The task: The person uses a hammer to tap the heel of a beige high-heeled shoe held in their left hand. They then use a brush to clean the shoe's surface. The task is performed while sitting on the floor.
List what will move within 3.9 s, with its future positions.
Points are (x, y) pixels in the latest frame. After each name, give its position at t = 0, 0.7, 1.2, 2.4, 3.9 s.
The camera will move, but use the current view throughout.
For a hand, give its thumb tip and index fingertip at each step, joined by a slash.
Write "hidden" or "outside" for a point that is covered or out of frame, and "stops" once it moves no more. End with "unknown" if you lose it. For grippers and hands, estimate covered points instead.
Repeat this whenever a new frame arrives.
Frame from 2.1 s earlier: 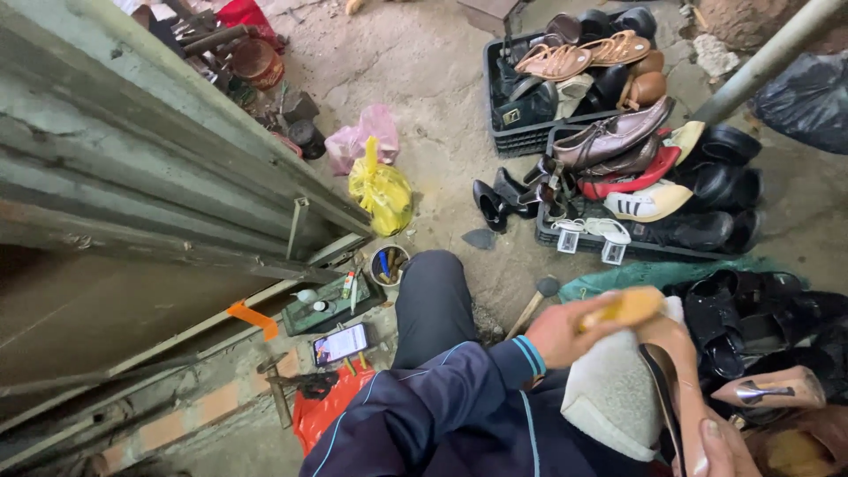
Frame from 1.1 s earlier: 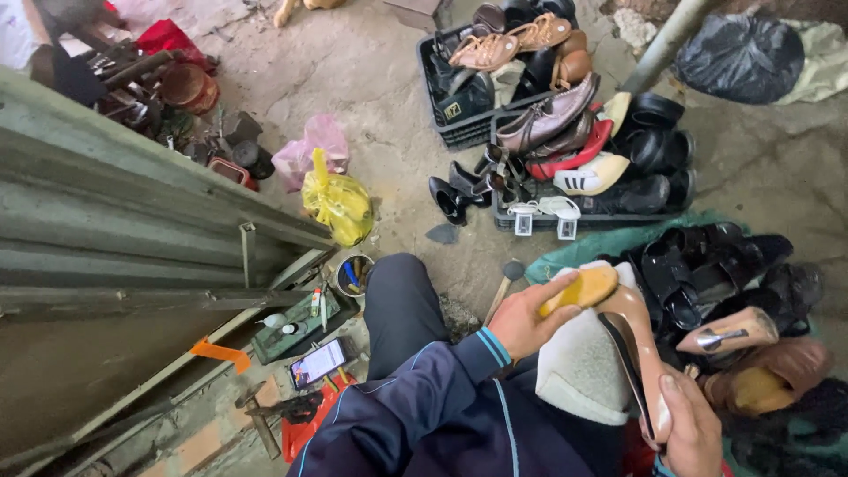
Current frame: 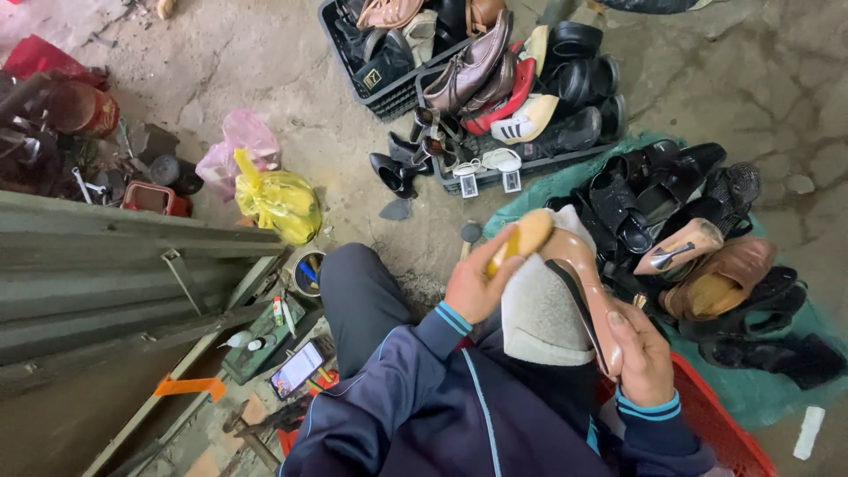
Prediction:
left hand: (519, 260)/(514, 225) (512, 257)/(504, 222) (511, 257)/(504, 222) (506, 258)/(495, 221) (524, 271)/(517, 230)

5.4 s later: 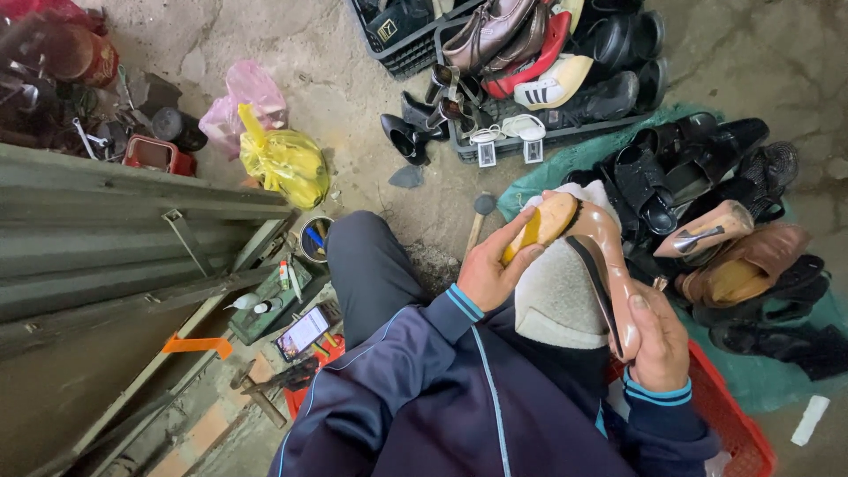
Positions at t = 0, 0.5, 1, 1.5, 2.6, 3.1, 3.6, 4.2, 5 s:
yellow wooden shoe brush: (543, 224) (543, 225) (542, 224) (540, 225) (560, 228) (544, 217) (536, 211) (532, 206) (542, 218)
left hand: (537, 250)/(530, 208) (536, 250)/(529, 209) (535, 251)/(529, 209) (533, 252)/(526, 210) (552, 255)/(548, 207) (538, 242)/(531, 197) (532, 236)/(522, 191) (528, 230)/(518, 187) (536, 243)/(530, 194)
right hand: (637, 296)/(619, 283) (636, 298)/(617, 283) (638, 298)/(618, 284) (637, 298)/(616, 278) (632, 289)/(615, 272) (627, 296)/(613, 282) (620, 302)/(609, 286) (601, 305)/(607, 288) (602, 306)/(613, 282)

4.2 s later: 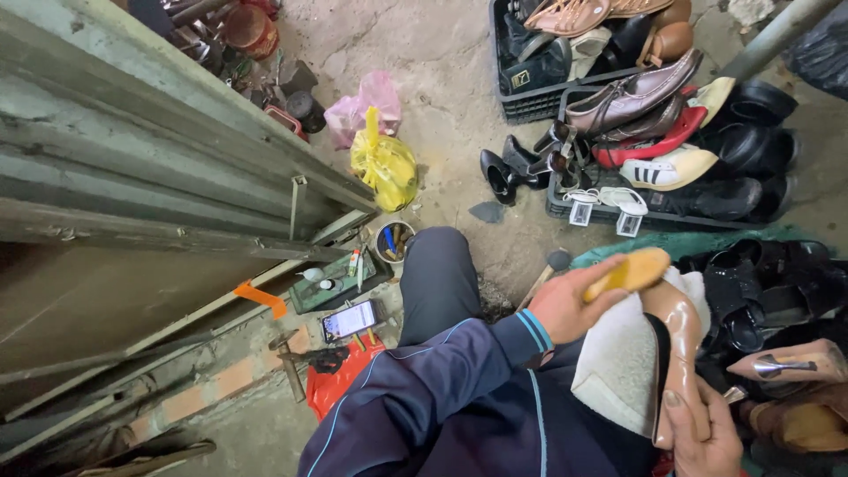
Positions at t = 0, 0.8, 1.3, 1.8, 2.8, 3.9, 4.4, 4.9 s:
yellow wooden shoe brush: (631, 274) (638, 289) (626, 270) (639, 292) (642, 295) (667, 334) (668, 368) (656, 336)
beige patent high-heeled shoe: (680, 355) (683, 361) (673, 350) (675, 361) (673, 354) (671, 360) (676, 335) (659, 324)
left hand: (621, 295)/(620, 252) (625, 310)/(633, 262) (617, 288)/(615, 252) (627, 314)/(632, 272) (626, 316)/(631, 275) (646, 357)/(659, 308) (642, 379)/(665, 334) (636, 356)/(650, 310)
right hand: (673, 395)/(681, 381) (673, 397)/(689, 377) (662, 393)/(684, 372) (664, 395)/(685, 374) (661, 396)/(685, 372) (714, 392)/(680, 357) (737, 405)/(682, 357) (658, 392)/(672, 364)

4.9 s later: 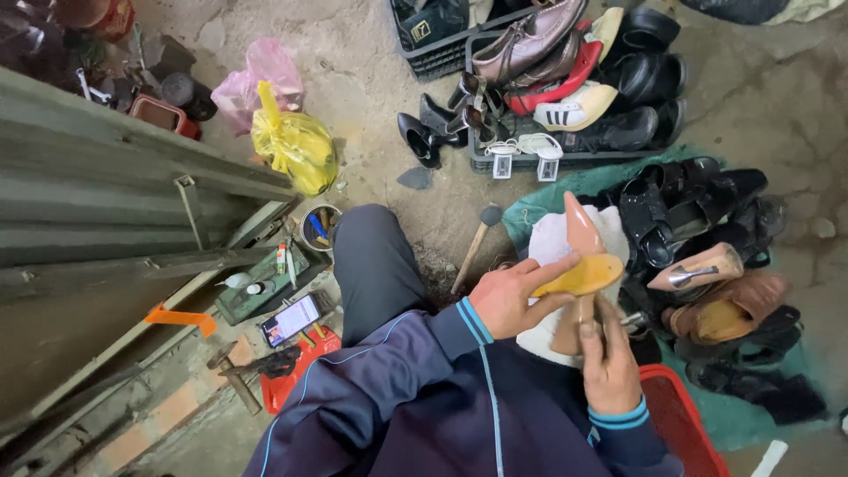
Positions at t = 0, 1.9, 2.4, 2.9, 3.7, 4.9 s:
yellow wooden shoe brush: (582, 277) (575, 278) (579, 286) (601, 350) (572, 294) (587, 259)
beige patent high-heeled shoe: (583, 265) (567, 270) (591, 271) (609, 348) (566, 284) (563, 319)
left hand: (566, 300)/(573, 254) (566, 301)/(573, 256) (563, 312)/(571, 263) (570, 369)/(602, 329) (554, 319)/(571, 289) (570, 277)/(585, 247)

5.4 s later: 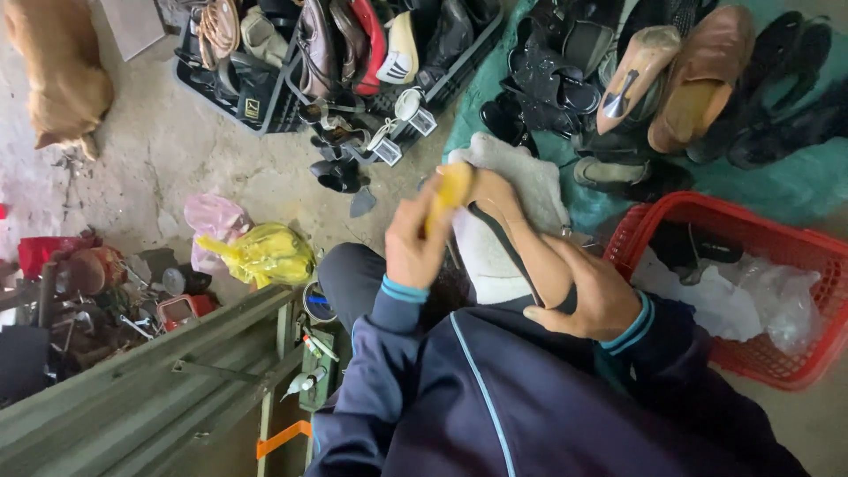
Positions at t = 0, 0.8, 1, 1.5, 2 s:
yellow wooden shoe brush: (449, 193) (450, 168) (466, 182) (462, 202) (533, 237)
beige patent high-heeled shoe: (523, 241) (553, 219) (560, 214) (517, 186) (486, 169)
left hand: (451, 215)/(436, 182) (463, 196)/(452, 164) (476, 211)/(463, 179) (462, 227)/(444, 191) (520, 255)/(510, 216)
right hand: (527, 312)/(530, 232) (606, 258)/(569, 201) (623, 244)/(573, 211) (610, 193)/(525, 202) (560, 183)/(498, 190)

